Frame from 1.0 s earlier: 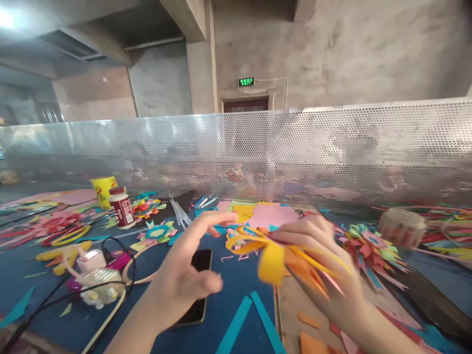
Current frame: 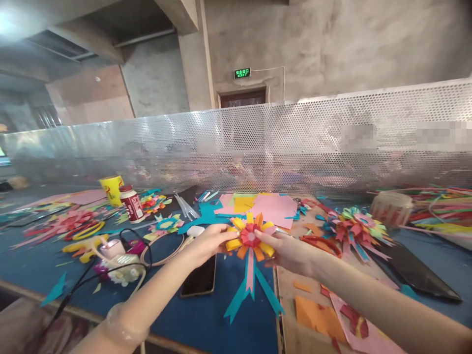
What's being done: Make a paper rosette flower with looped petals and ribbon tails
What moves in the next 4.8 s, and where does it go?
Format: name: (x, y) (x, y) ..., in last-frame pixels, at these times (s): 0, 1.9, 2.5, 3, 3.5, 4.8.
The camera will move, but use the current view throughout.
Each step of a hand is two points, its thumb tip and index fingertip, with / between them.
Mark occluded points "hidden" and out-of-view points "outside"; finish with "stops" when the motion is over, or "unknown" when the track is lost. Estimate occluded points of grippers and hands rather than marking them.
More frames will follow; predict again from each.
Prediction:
paper rosette flower with looped petals: (251, 238) (249, 264) stops
teal notched paper ribbon strip: (237, 300) (237, 300) (237, 300) (237, 300) (232, 317) (231, 320)
yellow hot glue gun: (86, 247) hidden (192, 186) (312, 252) hidden (264, 286)
left hand: (241, 233)/(239, 237) (103, 234)/(83, 257) (199, 217)/(183, 224) (237, 313)/(245, 314) outside/(235, 325) outside/(235, 327)
right hand: (255, 234)/(252, 242) (296, 308)/(297, 311) (249, 262)/(234, 244) (296, 266)/(286, 268) unknown

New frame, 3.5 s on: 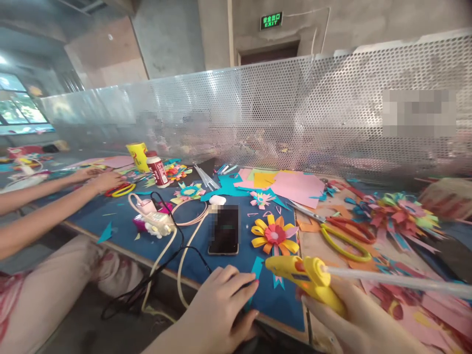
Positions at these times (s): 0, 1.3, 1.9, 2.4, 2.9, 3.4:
yellow hot glue gun: hidden (294, 256) (293, 257) (292, 259) (279, 249) (315, 225)
left hand: (252, 308)/(262, 284) (245, 310)/(261, 285) (246, 312)/(262, 283) (247, 316)/(260, 286) (249, 315)/(262, 287) (273, 300)/(275, 280)

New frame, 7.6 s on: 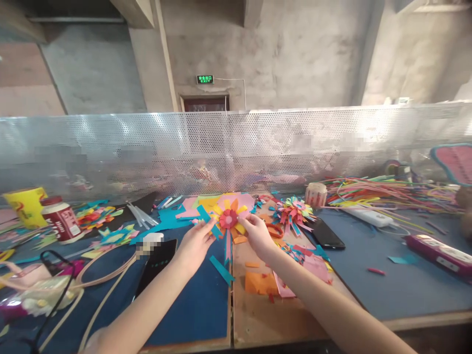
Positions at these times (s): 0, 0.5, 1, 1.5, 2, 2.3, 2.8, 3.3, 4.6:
paper rosette flower with looped petals: (229, 218) (239, 212) (245, 210) (241, 214) stops
teal notched paper ribbon strip: (209, 221) (211, 215) (221, 238) (222, 241) (221, 245) stops
left hand: (216, 221)/(212, 223) (219, 214)/(219, 219) (229, 228)/(229, 233) (230, 229)/(235, 232) (231, 231)/(235, 223) (232, 231)/(236, 224) (231, 232)/(236, 223) (230, 231)/(235, 224) (233, 236)/(237, 220)
right hand: (238, 217)/(240, 222) (243, 217)/(246, 217) (247, 214)/(251, 216) (242, 218)/(247, 220) (241, 218)/(246, 222) (241, 218)/(245, 223) (241, 219)/(242, 222) (241, 219)/(243, 221) (241, 218)/(241, 217)

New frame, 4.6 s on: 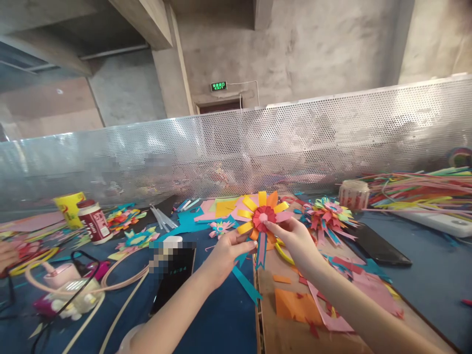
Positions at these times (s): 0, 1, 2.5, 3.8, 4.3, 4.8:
paper rosette flower with looped petals: (263, 218) (263, 218) (263, 220) (258, 227) (256, 254) (251, 245)
teal notched paper ribbon strip: (243, 255) (243, 255) (247, 252) hidden (260, 220) (247, 209)
left hand: (258, 243)/(261, 223) (257, 241)/(258, 227) (255, 234)/(262, 224) (255, 232)/(254, 222) (236, 220)/(245, 221) (245, 230)/(239, 214)
right hand: (266, 221)/(265, 220) (267, 220)/(265, 219) (266, 222)/(265, 218) (258, 230)/(260, 224) (279, 258)/(261, 256) (284, 245)/(274, 228)

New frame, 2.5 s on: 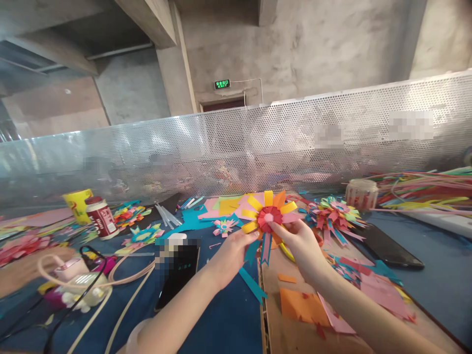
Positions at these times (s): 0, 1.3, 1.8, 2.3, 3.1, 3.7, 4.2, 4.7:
paper rosette flower with looped petals: (268, 218) (263, 225) (262, 252) (257, 244) (261, 243) (262, 244) (268, 251) (269, 233)
teal notched paper ribbon strip: (252, 250) hidden (266, 218) (252, 207) (261, 210) (257, 210) (266, 220) (246, 283)
left hand: (261, 232)/(268, 223) (260, 230)/(259, 221) (241, 218)/(250, 219) (250, 228)/(244, 212) (255, 231)/(248, 213) (257, 234)/(247, 214) (263, 250)/(246, 219) unknown
right hand: (271, 221)/(270, 216) (263, 229)/(265, 222) (285, 257)/(267, 254) (290, 244)/(281, 227) (262, 234)/(260, 235) (266, 233)/(261, 233) (270, 253)/(267, 254) (286, 239)/(274, 240)

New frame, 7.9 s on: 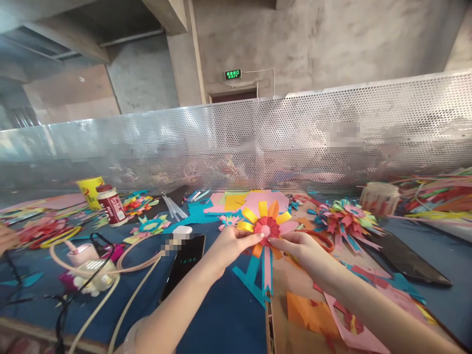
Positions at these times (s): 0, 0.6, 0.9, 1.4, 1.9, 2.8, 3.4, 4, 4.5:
paper rosette flower with looped petals: (265, 231) (284, 214) (286, 212) (282, 214) (280, 218) (262, 237) (228, 242) (233, 240) (236, 234)
teal notched paper ribbon strip: (251, 269) (264, 245) (264, 241) (260, 249) (260, 256) (244, 284) (214, 294) (227, 285) (229, 281)
teal notched paper ribbon strip: (254, 289) (254, 289) (254, 289) (254, 289) (254, 289) (254, 289) (254, 289) (257, 273) (255, 271)
left hand: (264, 234)/(265, 241) (252, 264)/(247, 275) (238, 313)/(235, 338) (233, 290)/(233, 285) (283, 275)/(280, 274) (262, 245)/(264, 243) (227, 250)/(228, 249) (232, 247)/(233, 243) (238, 242)/(237, 239)
right hand: (271, 236)/(264, 242) (288, 220)/(280, 225) (289, 219)/(284, 221) (286, 221)/(284, 230) (286, 227)/(278, 235) (270, 239)/(262, 248) (248, 293)/(269, 292) (255, 267)/(268, 275) (256, 270)/(268, 277)

